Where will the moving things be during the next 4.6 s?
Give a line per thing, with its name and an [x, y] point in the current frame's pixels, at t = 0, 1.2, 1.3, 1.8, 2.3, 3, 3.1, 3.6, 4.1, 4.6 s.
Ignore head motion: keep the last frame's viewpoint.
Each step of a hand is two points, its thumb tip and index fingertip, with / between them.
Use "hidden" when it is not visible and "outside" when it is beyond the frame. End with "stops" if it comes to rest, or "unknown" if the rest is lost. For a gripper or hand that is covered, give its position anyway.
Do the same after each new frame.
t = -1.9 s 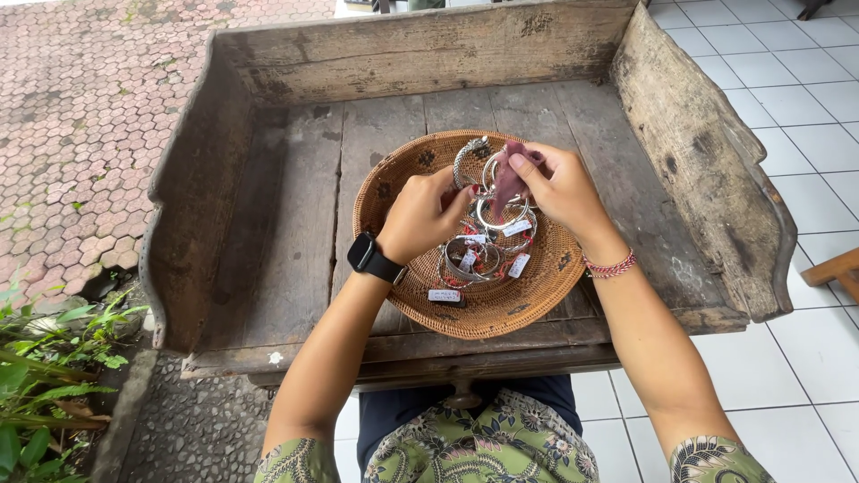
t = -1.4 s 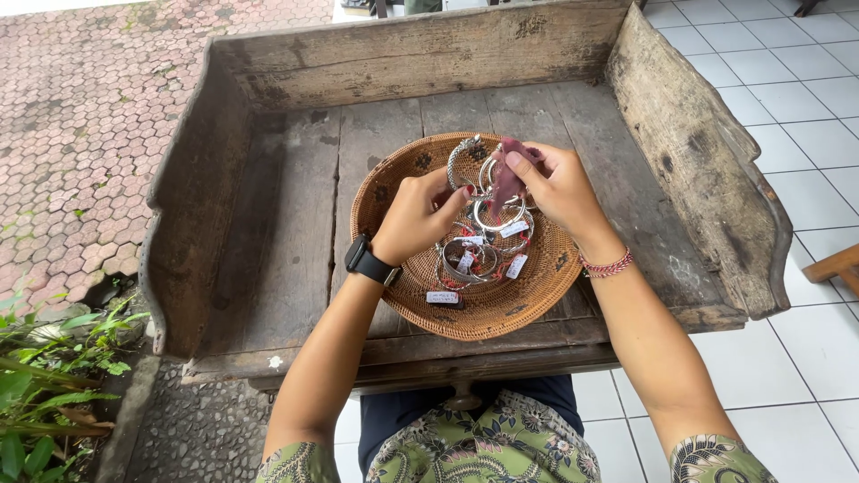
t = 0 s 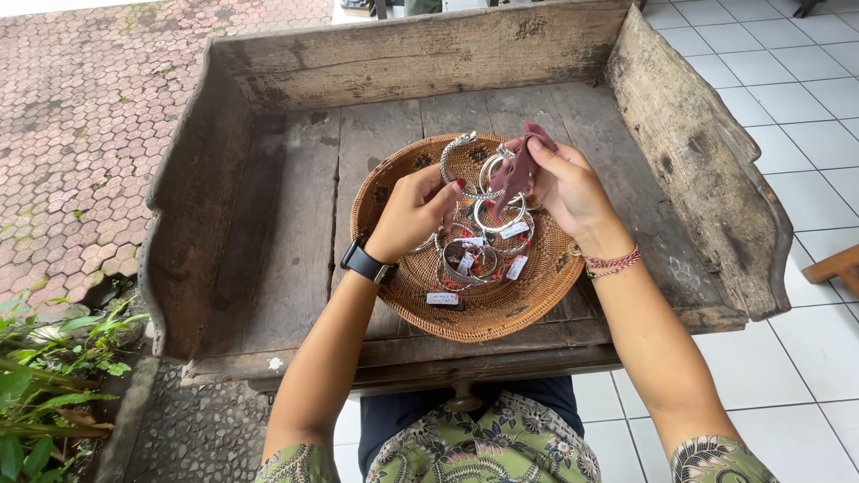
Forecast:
textured silver cuff bracelet: [460, 166] [463, 179] [464, 179] [461, 178] [464, 177] [467, 176] [471, 179] stops
maroon polishing cloth: [518, 168] [508, 192] [508, 192] [504, 190] [505, 186] [508, 190] [508, 191] [510, 195] [511, 188] [513, 185]
left hand: [459, 186]/[461, 200] [446, 180]/[440, 191] [447, 182]/[441, 191] [446, 183]/[441, 190] [450, 186]/[441, 196] [452, 187]/[440, 197] [457, 191]/[443, 200] [456, 185]/[443, 195] [461, 188]/[446, 198] [460, 192]/[449, 200]
right hand: [531, 137]/[505, 140] [499, 191]/[487, 196] [495, 187]/[486, 197] [497, 183]/[483, 189] [501, 170]/[486, 175] [506, 174]/[490, 176] [510, 166]/[494, 168] [514, 171]/[502, 169] [514, 156]/[503, 168] [516, 156]/[504, 171]

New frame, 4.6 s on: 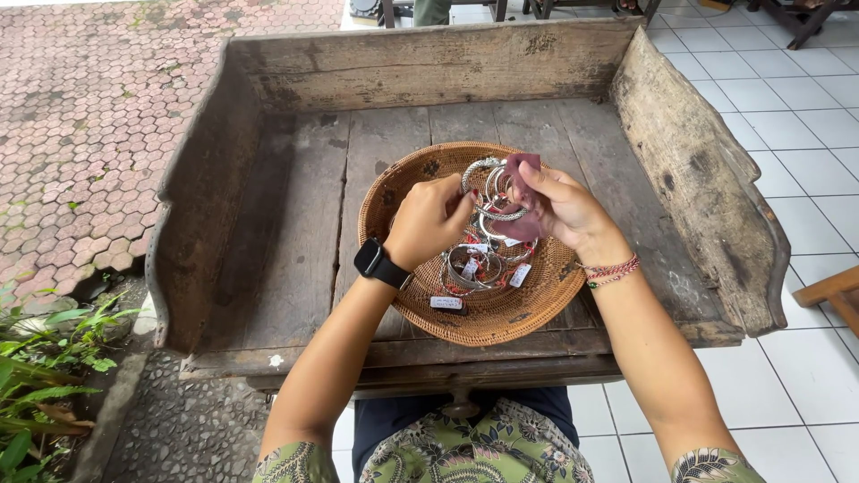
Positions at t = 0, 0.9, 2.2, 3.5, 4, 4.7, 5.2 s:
textured silver cuff bracelet: [489, 188] [499, 207] [481, 180] [472, 175] [469, 173] [475, 173] [478, 183]
maroon polishing cloth: [522, 196] [526, 200] [529, 182] [510, 203] [509, 178] [502, 173] [513, 183]
left hand: [470, 200]/[459, 207] [476, 194]/[490, 216] [451, 170]/[469, 179] [449, 169]/[463, 181] [444, 165]/[462, 176] [443, 164]/[462, 172] [447, 169]/[466, 179]
right hand: [527, 168]/[515, 182] [526, 184]/[514, 183] [519, 166]/[508, 178] [500, 189]/[504, 195] [521, 181]/[508, 173] [519, 179]/[512, 162] [520, 182]/[512, 176]

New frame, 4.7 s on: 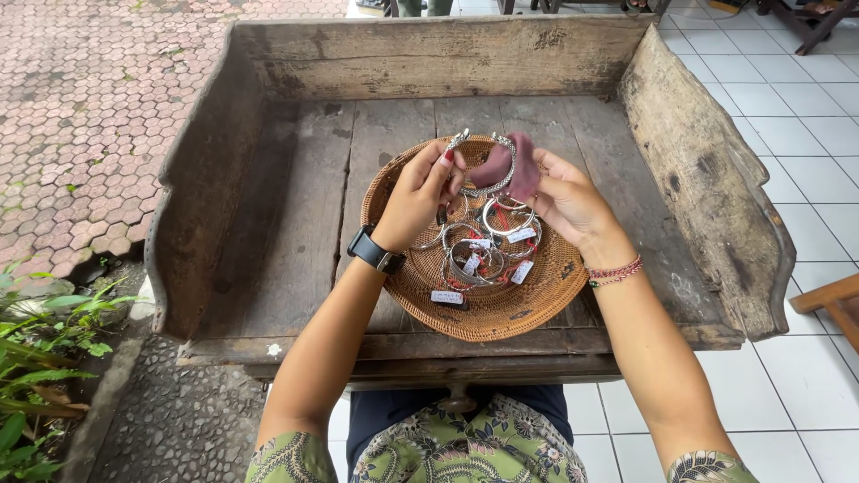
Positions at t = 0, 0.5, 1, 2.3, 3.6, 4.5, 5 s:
textured silver cuff bracelet: [481, 165] [483, 175] [490, 199] [479, 183] [481, 186] [479, 177] [489, 187]
maroon polishing cloth: [507, 166] [519, 176] [510, 181] [516, 176] [504, 196] [499, 190] [509, 195]
left hand: [449, 154]/[467, 164] [453, 160]/[471, 171] [477, 198]/[493, 208] [456, 166]/[472, 183] [465, 173]/[477, 188] [457, 161]/[471, 180] [466, 170]/[478, 189]
right hand: [524, 173]/[517, 155] [526, 176]/[517, 169] [509, 170]/[505, 178] [523, 156]/[518, 162] [496, 177]/[491, 179] [489, 197]/[490, 174] [505, 173]/[497, 179]

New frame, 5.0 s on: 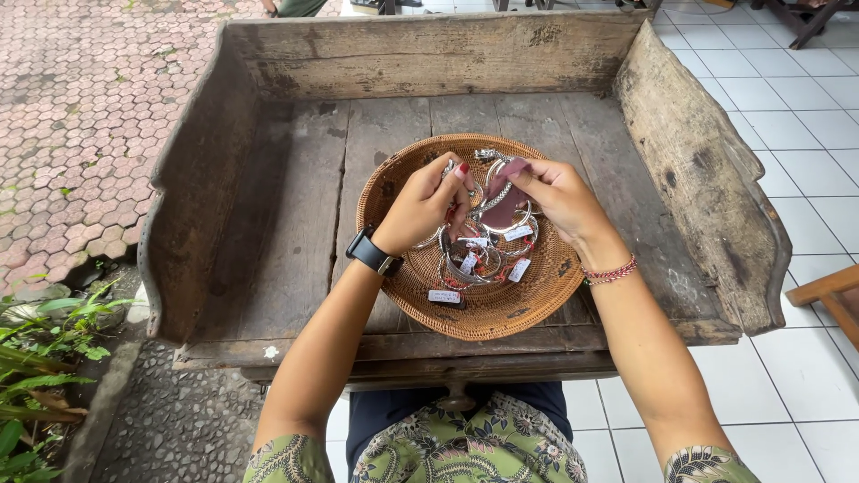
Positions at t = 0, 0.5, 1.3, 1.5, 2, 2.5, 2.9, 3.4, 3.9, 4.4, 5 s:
textured silver cuff bracelet: [485, 185] [486, 189] [484, 181] [487, 185] [478, 168] [483, 177] [484, 168] [485, 175] [491, 175] [499, 174] [499, 174]
left hand: [461, 169]/[474, 188] [464, 174]/[476, 188] [454, 159]/[462, 193] [459, 162]/[467, 197] [441, 152]/[453, 184] [456, 163]/[464, 195] [449, 157]/[459, 189] [458, 161]/[463, 196] [469, 174]/[470, 201] [475, 188]/[474, 200] [470, 184]/[474, 197]
right hand: [500, 172]/[492, 177] [500, 169]/[492, 173] [499, 176]/[495, 171] [497, 177]/[494, 169] [488, 191]/[482, 179] [496, 181]/[492, 174] [487, 187]/[493, 174] [495, 174]/[496, 178] [499, 170]/[502, 175] [495, 176]/[504, 180] [486, 181]/[498, 181]

